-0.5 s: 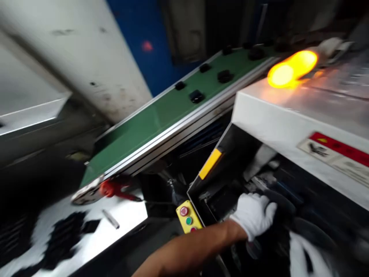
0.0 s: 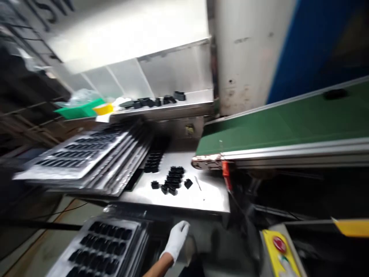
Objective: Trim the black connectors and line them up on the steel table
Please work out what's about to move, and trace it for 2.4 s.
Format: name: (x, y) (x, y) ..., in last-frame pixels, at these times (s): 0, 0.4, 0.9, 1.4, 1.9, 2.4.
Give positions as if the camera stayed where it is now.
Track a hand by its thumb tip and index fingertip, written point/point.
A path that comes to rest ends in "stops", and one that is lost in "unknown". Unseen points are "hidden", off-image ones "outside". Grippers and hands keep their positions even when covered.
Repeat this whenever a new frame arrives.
black connector: (155, 185) (143, 183) (130, 197) (151, 188) (156, 190) (141, 190)
left hand: (186, 224)/(187, 227) (148, 190)/(151, 182) (141, 204)/(141, 201) (150, 203)/(161, 186) (157, 204)/(166, 189) (149, 202)/(152, 188)
right hand: (239, 244)/(236, 225) (199, 230)/(196, 235) (137, 207)/(145, 210) (163, 209)/(160, 210) (165, 213)/(164, 212) (153, 191)/(157, 205)

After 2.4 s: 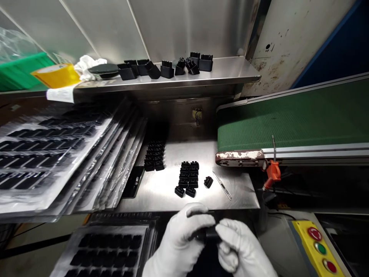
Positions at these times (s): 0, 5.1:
orange air blow gun: (273, 172) (274, 213)
right hand: (221, 226)/(228, 244) (260, 206)/(271, 208)

